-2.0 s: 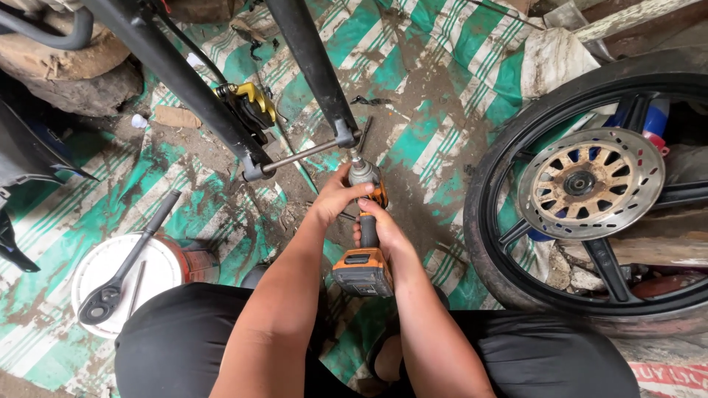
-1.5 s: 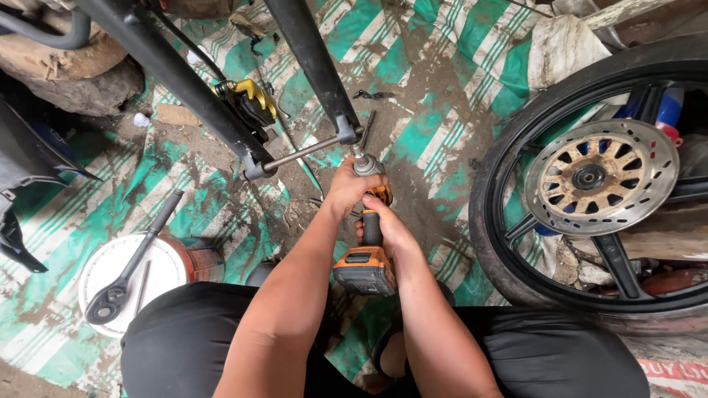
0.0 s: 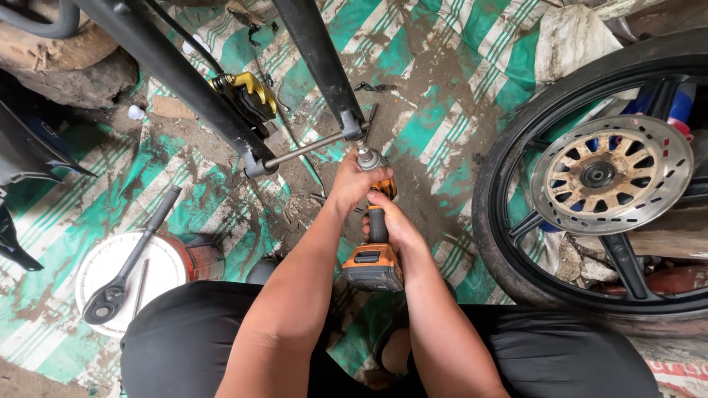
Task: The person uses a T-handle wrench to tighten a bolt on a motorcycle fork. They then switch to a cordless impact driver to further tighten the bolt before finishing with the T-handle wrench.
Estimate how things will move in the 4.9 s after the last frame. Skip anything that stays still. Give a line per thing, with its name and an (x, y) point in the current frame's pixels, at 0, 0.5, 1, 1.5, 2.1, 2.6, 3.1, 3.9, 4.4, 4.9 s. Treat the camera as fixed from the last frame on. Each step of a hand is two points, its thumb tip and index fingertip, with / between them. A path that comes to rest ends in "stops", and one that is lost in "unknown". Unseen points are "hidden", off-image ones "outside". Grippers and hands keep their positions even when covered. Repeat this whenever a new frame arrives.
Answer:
left hand: (393, 173)/(375, 159) (395, 172)/(378, 158) (397, 171)/(379, 158) (397, 171)/(379, 158) (400, 169)/(382, 155) (401, 169)/(383, 155) (375, 144)/(365, 132) (372, 139)/(369, 129) (381, 146)/(376, 133) (402, 169)/(384, 149)

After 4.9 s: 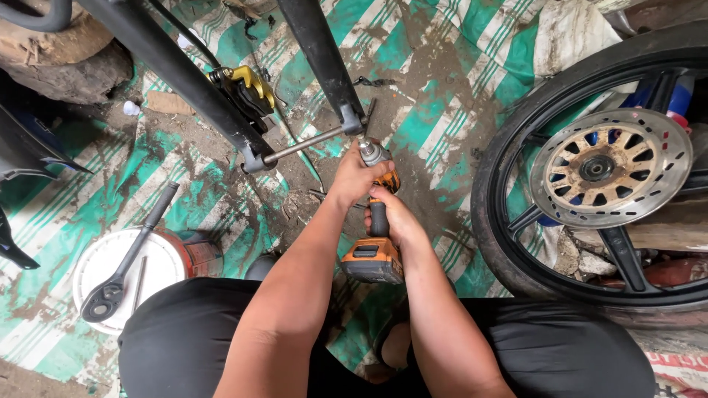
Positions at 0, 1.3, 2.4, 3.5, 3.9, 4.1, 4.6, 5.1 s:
left hand: (401, 168)/(383, 147) (397, 163)/(381, 145) (372, 137)/(372, 129) (392, 166)/(376, 146) (390, 166)/(372, 149) (392, 162)/(375, 144) stops

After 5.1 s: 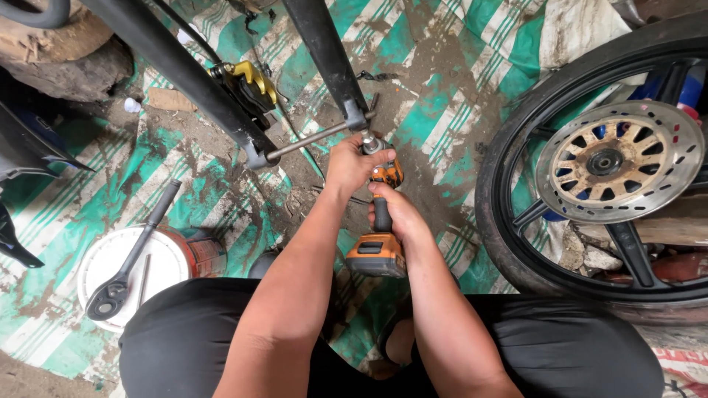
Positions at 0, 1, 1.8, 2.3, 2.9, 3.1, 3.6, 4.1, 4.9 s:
orange cordless impact driver: (382, 207) (370, 207) (368, 203) (373, 206) (367, 213) (373, 222) (433, 180) (455, 130) (459, 131)
left hand: (396, 158)/(381, 142) (367, 131)/(372, 134) (367, 131)/(371, 134) (377, 139)/(373, 135) (371, 135)/(369, 132) (368, 134)/(368, 133) (369, 134)/(370, 130) (364, 123)/(374, 119) (365, 124)/(370, 118)
right hand: (366, 185)/(373, 199) (364, 178)/(362, 197) (362, 177)/(365, 193) (373, 175)/(367, 193) (376, 182)/(365, 200) (382, 196)/(370, 216) (414, 173)/(430, 171) (433, 130)/(460, 125) (435, 137)/(458, 131)

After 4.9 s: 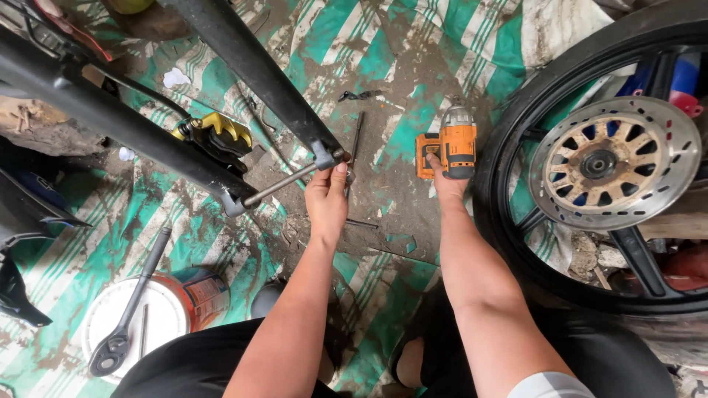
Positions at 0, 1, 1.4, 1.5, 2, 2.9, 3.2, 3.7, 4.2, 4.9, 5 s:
orange cordless impact driver: (450, 148) (455, 169) stops
small metal hex bit socket: (343, 168) (357, 175) (363, 181) (364, 180) hidden hidden (356, 182) hidden hidden (350, 179) hidden
left hand: (343, 166)/(348, 159) (302, 278)/(316, 254) (274, 270)/(292, 244) (272, 261)/(290, 234) (245, 241)/(258, 222) (251, 245)/(260, 222) (246, 243)/(254, 218) (240, 240)/(248, 217) (243, 240)/(250, 217) stops
right hand: (426, 157)/(450, 147) (341, 191)/(346, 176) (339, 188)/(350, 193) (338, 186)/(350, 193) (360, 166)/(359, 176) (345, 168)/(354, 189) (342, 170)/(345, 186) (356, 176)/(349, 171) (352, 172)/(346, 176) (335, 181)/(345, 188) (341, 180)/(350, 190)

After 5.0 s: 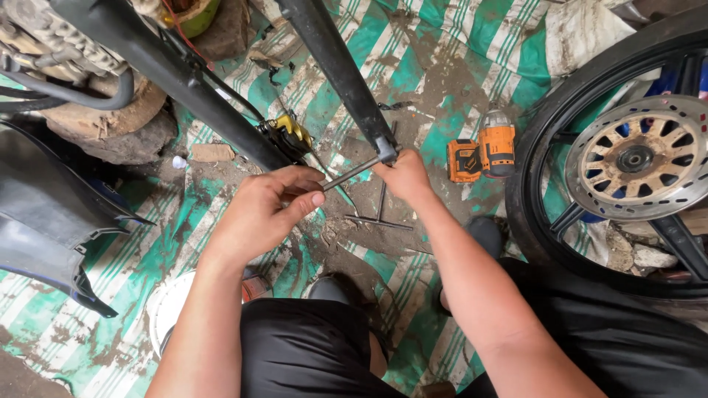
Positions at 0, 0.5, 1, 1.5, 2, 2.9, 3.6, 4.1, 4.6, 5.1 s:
right hand: (378, 168)/(387, 176) (375, 174)/(379, 179) (380, 159)/(379, 167) (376, 160)/(386, 172) (374, 174)/(380, 173) (373, 164)/(382, 174) (398, 159)/(397, 163) (394, 159)/(390, 160) stops

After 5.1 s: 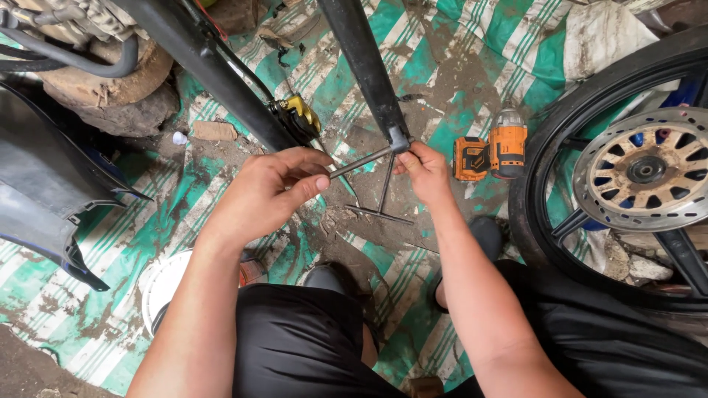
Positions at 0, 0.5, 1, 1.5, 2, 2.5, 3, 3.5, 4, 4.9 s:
small metal hex bit socket: (404, 156) (398, 156) (393, 155) (387, 155) (390, 153) (391, 157) (389, 156) (390, 156) (391, 155) (400, 174)
left hand: (321, 185)/(328, 168) (330, 186)/(336, 169) (336, 191)/(342, 177) (373, 98)/(342, 87) (372, 87)/(353, 93) (370, 86)/(350, 94) (370, 86)/(350, 89) (370, 87)/(349, 93) (370, 90)/(350, 91) (367, 85)/(344, 87)
right hand: (401, 152)/(398, 151) (393, 151)/(390, 160) (387, 155)/(383, 170) (378, 153)/(381, 164) (383, 153)/(380, 160) (382, 155)/(380, 161) (378, 151)/(384, 166) (392, 154)/(386, 150) (392, 156)/(385, 153) (393, 155)/(392, 147)

